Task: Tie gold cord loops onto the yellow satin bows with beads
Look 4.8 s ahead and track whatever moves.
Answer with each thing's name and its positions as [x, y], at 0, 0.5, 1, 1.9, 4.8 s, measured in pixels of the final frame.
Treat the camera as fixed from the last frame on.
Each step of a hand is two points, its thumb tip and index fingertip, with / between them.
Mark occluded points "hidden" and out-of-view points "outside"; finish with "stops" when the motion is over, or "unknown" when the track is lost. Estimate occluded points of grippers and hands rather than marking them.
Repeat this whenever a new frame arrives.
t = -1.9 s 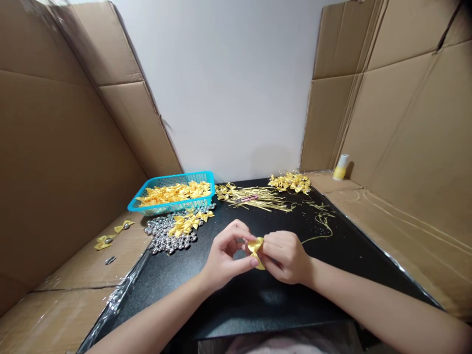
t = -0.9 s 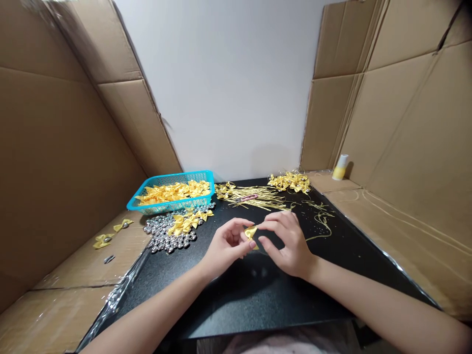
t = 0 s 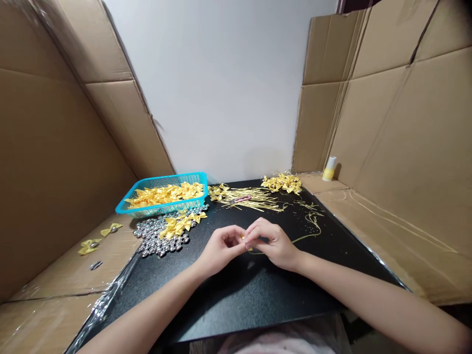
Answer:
yellow satin bow: [246, 243] [246, 241] [247, 238] [229, 199] [239, 235]
gold cord with needle: [308, 235] [305, 236] [271, 230] [258, 133] hidden
left hand: [253, 245]/[250, 243] [253, 243]/[252, 241] [250, 241]/[251, 237] [233, 199]/[232, 194] [222, 235]/[222, 228]
right hand: [246, 242]/[245, 247] [246, 236]/[244, 241] [277, 189]/[278, 187] [289, 61]/[290, 50] unknown

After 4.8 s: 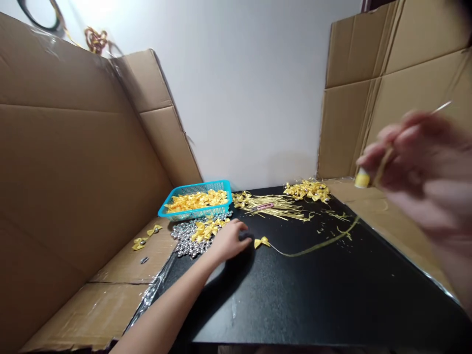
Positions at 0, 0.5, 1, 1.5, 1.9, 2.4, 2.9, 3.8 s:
yellow satin bow: [261, 242] [261, 242] [261, 242] [261, 242] [261, 242] [261, 242] [266, 233] [270, 236]
gold cord with needle: hidden [301, 271] [305, 291] [306, 292] [308, 292] [252, 157] [262, 163] [268, 165]
silver bead: hidden hidden [261, 236] [266, 238] [273, 239] [257, 203] [249, 91] hidden
left hand: [247, 240]/[247, 233] [213, 249]/[216, 245] [262, 236]/[262, 236] [269, 243]/[264, 243] [274, 239]/[276, 240] [247, 98]/[245, 107] [251, 79]/[251, 90] [272, 235]/[273, 236]

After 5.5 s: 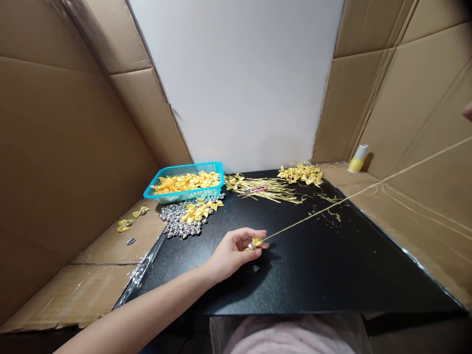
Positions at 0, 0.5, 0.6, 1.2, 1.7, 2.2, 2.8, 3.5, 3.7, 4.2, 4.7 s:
yellow satin bow: [256, 243] [258, 248] [260, 250] [261, 240] [268, 239] [273, 236] [273, 222] [282, 218] [280, 216] [283, 221] [282, 237]
gold cord with needle: hidden hidden hidden [329, 186] [313, 200] [310, 201] [323, 143] [281, 116] [275, 101] [277, 109] [298, 156]
silver bead: [251, 246] [255, 246] [256, 248] [261, 236] [270, 233] [279, 232] [285, 216] [279, 204] [279, 208] [281, 225] [283, 246]
left hand: [266, 254]/[264, 239] [267, 256]/[263, 245] [268, 264]/[266, 247] [272, 247]/[271, 239] [265, 234]/[268, 231] [273, 236]/[273, 241] [275, 224]/[276, 227] [282, 222]/[282, 221] [279, 219]/[278, 219] [287, 225]/[286, 225] [289, 239]/[283, 237]

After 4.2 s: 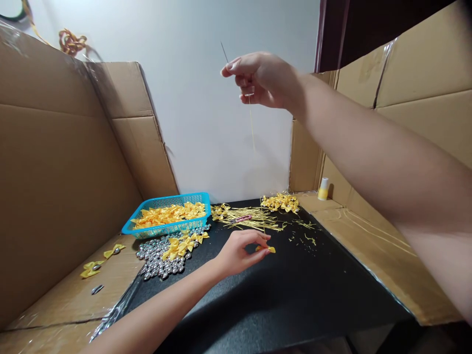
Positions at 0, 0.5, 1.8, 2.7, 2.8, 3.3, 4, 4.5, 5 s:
yellow satin bow: [267, 249] [267, 265] [248, 252] [255, 278] [256, 280] [258, 284] [254, 267] stops
gold cord with needle: [255, 157] [275, 188] [301, 235] [296, 234] [296, 236] [299, 233] [266, 264] [269, 262] [269, 260]
silver bead: [264, 252] [267, 272] [243, 259] hidden hidden hidden [257, 274] hidden hidden
left hand: [269, 251]/[269, 251] [272, 265]/[267, 264] [248, 249]/[249, 244] [258, 283]/[258, 278] [260, 289]/[261, 280] [262, 295]/[265, 284] [257, 273]/[259, 268] stops
right hand: [229, 71]/[224, 76] [272, 121]/[271, 124] [322, 183]/[334, 188] [321, 178]/[318, 183] [320, 178]/[317, 183] [316, 176]/[312, 178] [259, 242]/[264, 249] [265, 239]/[269, 249] [264, 271]/[273, 263]

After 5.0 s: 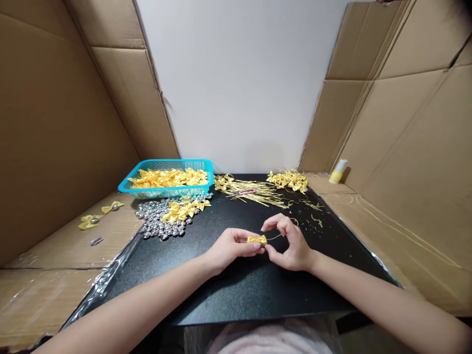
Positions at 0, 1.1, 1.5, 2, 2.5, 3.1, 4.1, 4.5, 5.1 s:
gold cord with needle: [275, 236] [294, 222] [294, 222] [293, 222] [292, 222] [292, 222] [277, 237] [279, 237] [292, 222]
left hand: [264, 248]/[265, 242] [263, 241]/[265, 243] [262, 239]/[256, 233] [263, 240]/[255, 236] [263, 241]/[254, 233] [265, 243]/[254, 241] [265, 244]/[254, 240] [261, 235]/[257, 239] [266, 245]/[257, 244]
right hand: [267, 245]/[280, 240] [266, 240]/[277, 249] [266, 238]/[277, 247] [267, 238]/[279, 245] [263, 242]/[276, 244] [264, 237]/[278, 239] [264, 243]/[281, 239] [265, 240]/[280, 240] [263, 238]/[280, 240]

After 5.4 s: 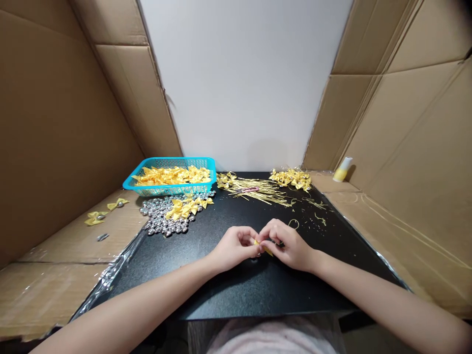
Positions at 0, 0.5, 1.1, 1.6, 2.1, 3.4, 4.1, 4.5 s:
yellow satin bow: [263, 247] [263, 238] [263, 231] [263, 237] [263, 234] [258, 224] [256, 227] [260, 226]
gold cord with needle: [294, 222] [280, 237] [278, 237] [297, 229] [295, 210] [281, 173] [281, 200] [282, 243]
silver bead: [258, 251] [256, 255] [259, 242] [272, 264] [288, 243] [267, 234] [248, 242] [256, 247]
left hand: [269, 249]/[261, 248] [266, 245]/[260, 238] [264, 235]/[260, 229] [265, 241]/[261, 235] [264, 238]/[261, 232] [257, 225]/[256, 220] [258, 227]/[256, 222] [257, 228]/[255, 226]
right hand: [265, 242]/[281, 247] [273, 216]/[289, 220] [276, 219]/[284, 224] [318, 168]/[327, 174] [315, 145]/[324, 154] outside/[308, 5] [302, 101]/[293, 107] [280, 195]/[276, 192]

